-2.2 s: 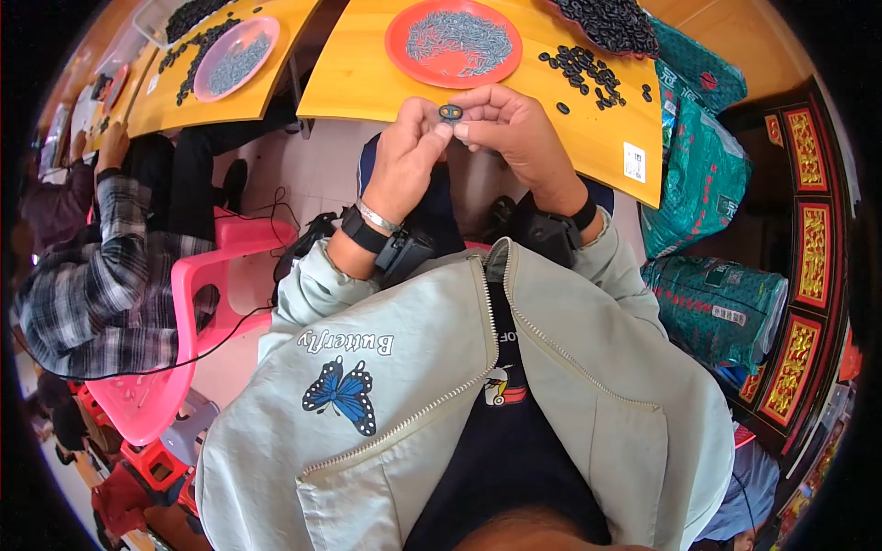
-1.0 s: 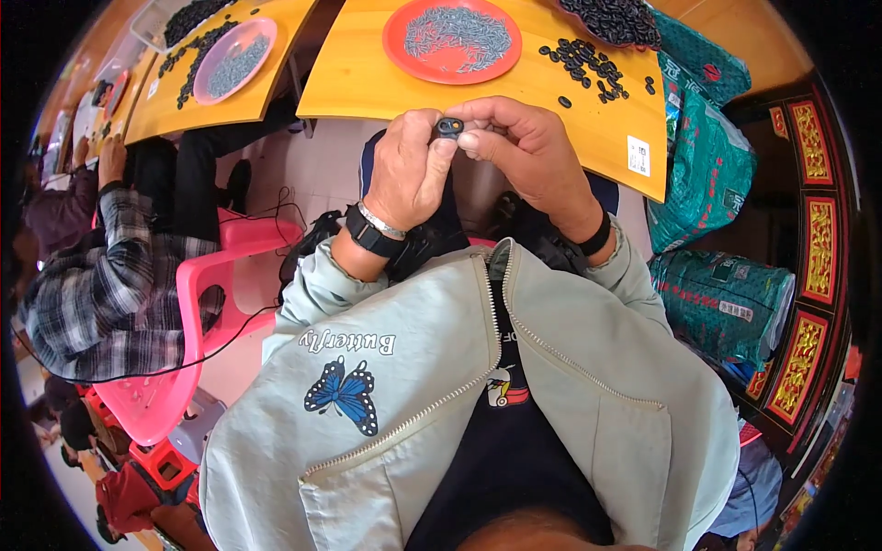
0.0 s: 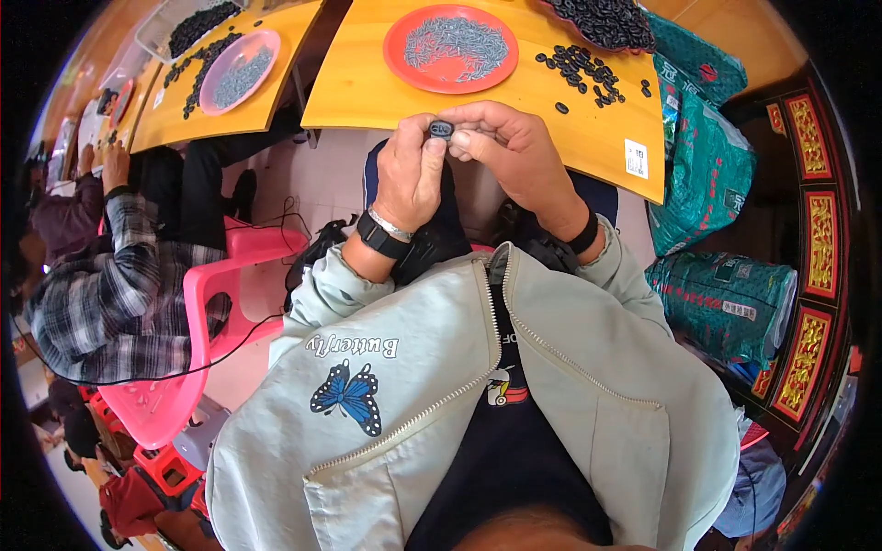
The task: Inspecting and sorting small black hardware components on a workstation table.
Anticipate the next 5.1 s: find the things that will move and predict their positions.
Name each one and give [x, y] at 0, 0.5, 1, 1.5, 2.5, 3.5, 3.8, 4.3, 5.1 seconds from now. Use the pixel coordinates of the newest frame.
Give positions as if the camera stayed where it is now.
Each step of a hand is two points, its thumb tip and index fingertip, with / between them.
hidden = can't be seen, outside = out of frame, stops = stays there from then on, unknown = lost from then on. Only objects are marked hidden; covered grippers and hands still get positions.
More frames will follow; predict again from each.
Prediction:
black oval plastic base: hidden hidden hidden hidden hidden hidden hidden [461, 117] [435, 118]
left hand: [440, 138]/[437, 125] [443, 137]/[437, 126] [436, 133]/[431, 130] [447, 138]/[443, 136] [446, 138]/[439, 137] [446, 142]/[440, 141] [448, 141]/[443, 140] [444, 130]/[449, 135] [428, 125]/[431, 135]
right hand: [458, 139]/[441, 119] [459, 130]/[447, 118] outside [565, 105]/[572, 101] [463, 69]/[464, 64] [609, 97]/[615, 96] [618, 91]/[616, 87] [471, 106]/[463, 95] [442, 122]/[438, 125]

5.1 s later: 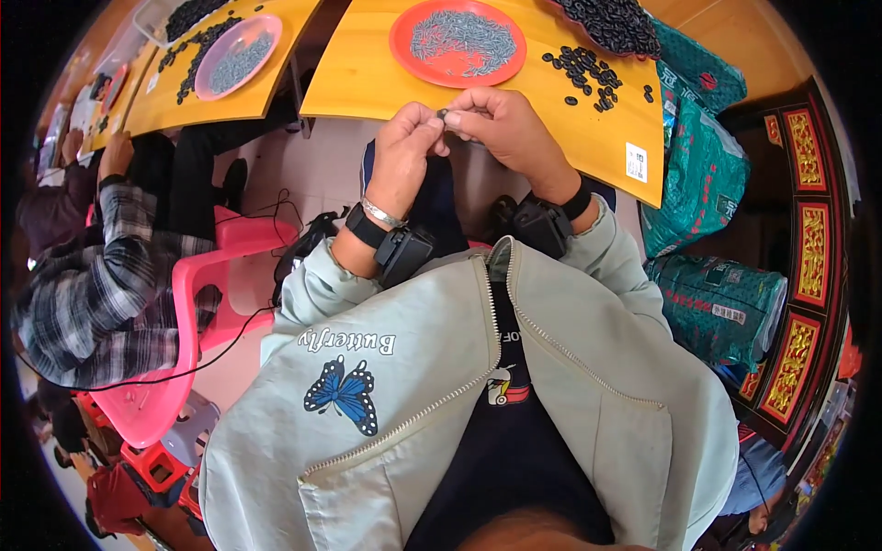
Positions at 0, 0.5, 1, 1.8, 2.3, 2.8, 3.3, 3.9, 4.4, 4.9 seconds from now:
black oval plastic base: [444, 114] [448, 129] [444, 130] [433, 131] [426, 133] [425, 133] [423, 132] [428, 129] [437, 127] [447, 115]
tiny silver metal pin: hidden hidden hidden hidden hidden hidden hidden [480, 64] [440, 119] [449, 109]
right hand: [451, 120]/[446, 122] [459, 126]/[458, 129] [458, 120]/[462, 121] [467, 61]/[468, 58] [438, 48]/[444, 44] [457, 46]/[452, 45] [451, 54]/[455, 50] [488, 67]/[478, 61] [448, 113]/[443, 117] [456, 103]/[453, 108]

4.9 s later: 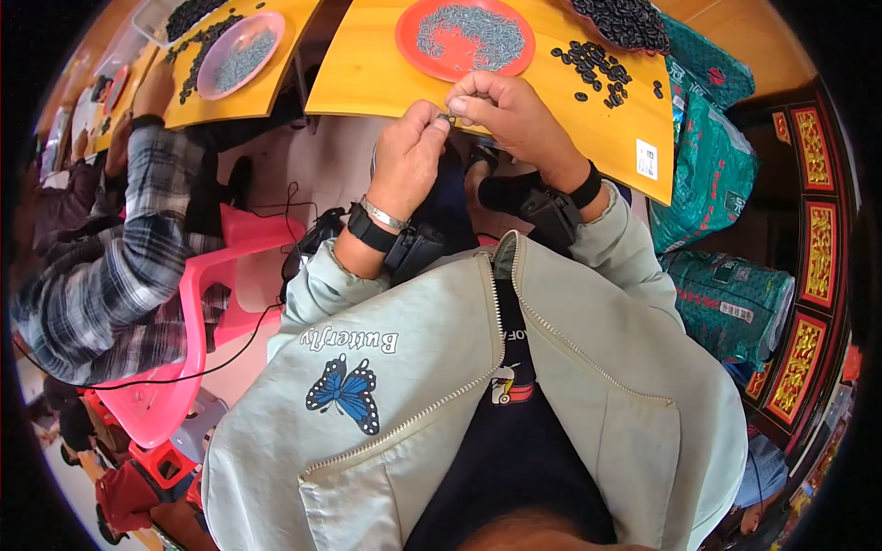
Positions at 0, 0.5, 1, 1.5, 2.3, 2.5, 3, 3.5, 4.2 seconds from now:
black oval plastic base: [446, 118] [443, 123] [438, 129] [442, 126] [441, 127] [441, 126] [445, 128] [453, 140] [448, 142]
black oval plastic cap: [580, 96] [580, 96] [580, 96] [580, 96] [580, 97] [578, 96] [564, 90] [482, 144] [455, 139]
left hand: [443, 123]/[438, 131] [441, 126]/[436, 133] [437, 130]/[431, 138] [438, 128]/[434, 139] [439, 132]/[437, 142] [439, 133]/[437, 142] [442, 134]/[441, 144] [449, 144]/[451, 152] [445, 144]/[454, 153]
right hand: [455, 108]/[452, 111] [450, 114]/[450, 116] [444, 121]/[440, 120] [457, 121]/[443, 113] [585, 97]/[583, 90] [582, 99]/[584, 94] [568, 98]/[568, 86] [492, 139]/[484, 133] [465, 148]/[449, 132]

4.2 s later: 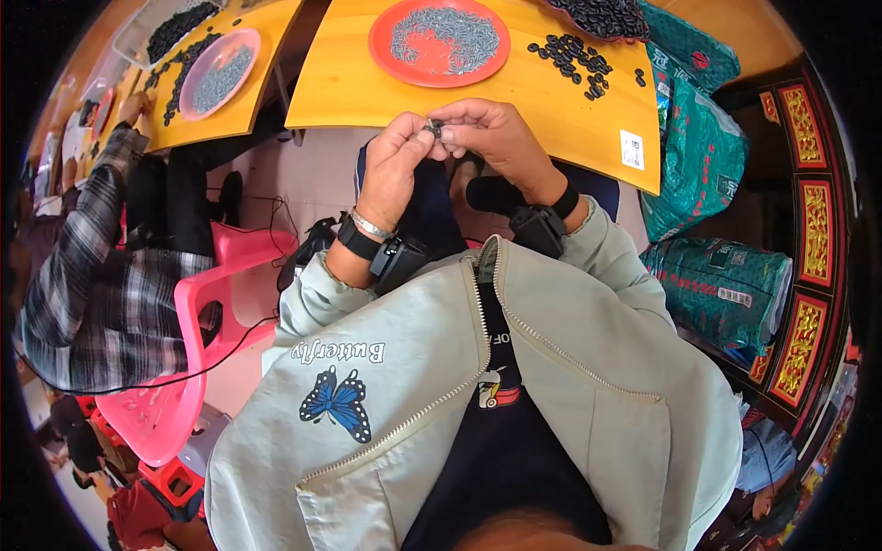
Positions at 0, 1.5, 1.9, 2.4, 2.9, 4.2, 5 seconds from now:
black oval plastic cap: [437, 127] [445, 100] [442, 105] [440, 108] [440, 111] [442, 111] [439, 117]
right hand: [448, 135]/[431, 121] [462, 102]/[432, 96] [453, 105]/[438, 101] [451, 108]/[437, 105] [450, 115]/[436, 109] [450, 114]/[438, 108] [447, 122]/[435, 117]

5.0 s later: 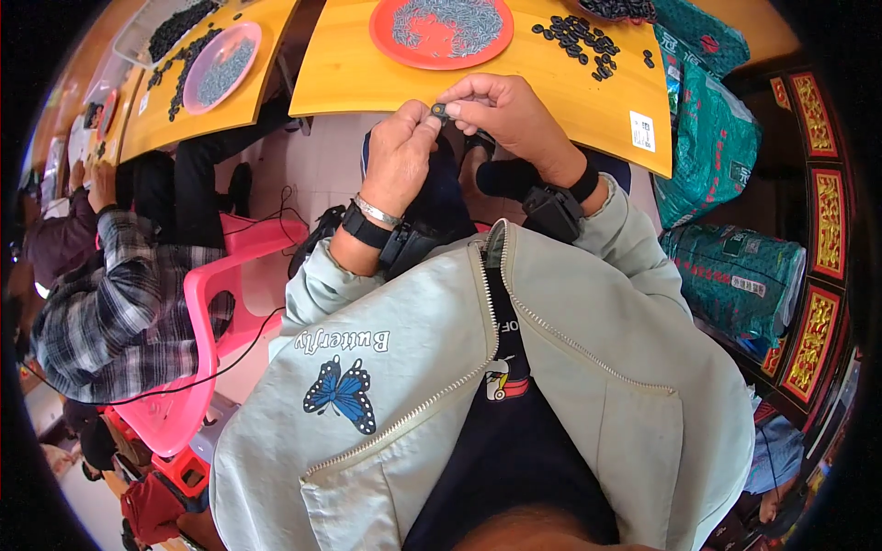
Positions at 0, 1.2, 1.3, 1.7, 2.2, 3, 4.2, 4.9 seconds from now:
left hand: [433, 120]/[431, 129] [440, 123]/[439, 135] [442, 121]/[440, 128] [444, 129]/[432, 113] [445, 133]/[433, 120] [429, 118]/[422, 108] [443, 119]/[436, 120] [444, 129]/[435, 129]
right hand: [450, 111]/[438, 106] [456, 124]/[443, 102] [458, 125]/[443, 101] [460, 132]/[441, 106] [462, 135]/[440, 110] [453, 123]/[429, 99] [584, 37]/[583, 30] [567, 47]/[566, 43]

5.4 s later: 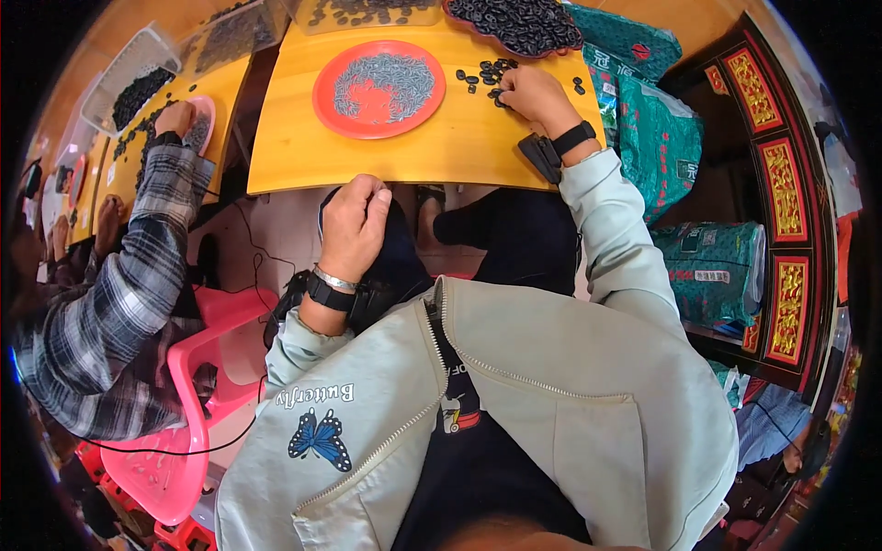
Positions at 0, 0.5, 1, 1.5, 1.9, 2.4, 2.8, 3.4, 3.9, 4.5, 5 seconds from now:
black oval plastic base: hidden hidden hidden hidden [400, 124] [363, 167] [362, 174] [370, 177] [359, 171] [350, 175] [351, 180]
left hand: [386, 194]/[378, 194] [383, 192]/[377, 191] [385, 192]/[379, 191] [384, 190]/[377, 189] [377, 167]/[380, 165] [356, 172]/[365, 178] [354, 176]/[363, 184] [368, 182]/[370, 190] [352, 174]/[359, 179] [344, 177]/[350, 184] [346, 179]/[350, 189]
right hand: [502, 95]/[507, 92] [469, 86]/[479, 83] [477, 86]/[480, 83] [482, 71]/[479, 67] [412, 119]/[399, 113] [373, 164]/[364, 157] [373, 172]/[368, 171] [379, 174]/[377, 176] [378, 106]/[375, 102] [378, 107]/[381, 106] [386, 104]/[384, 103]

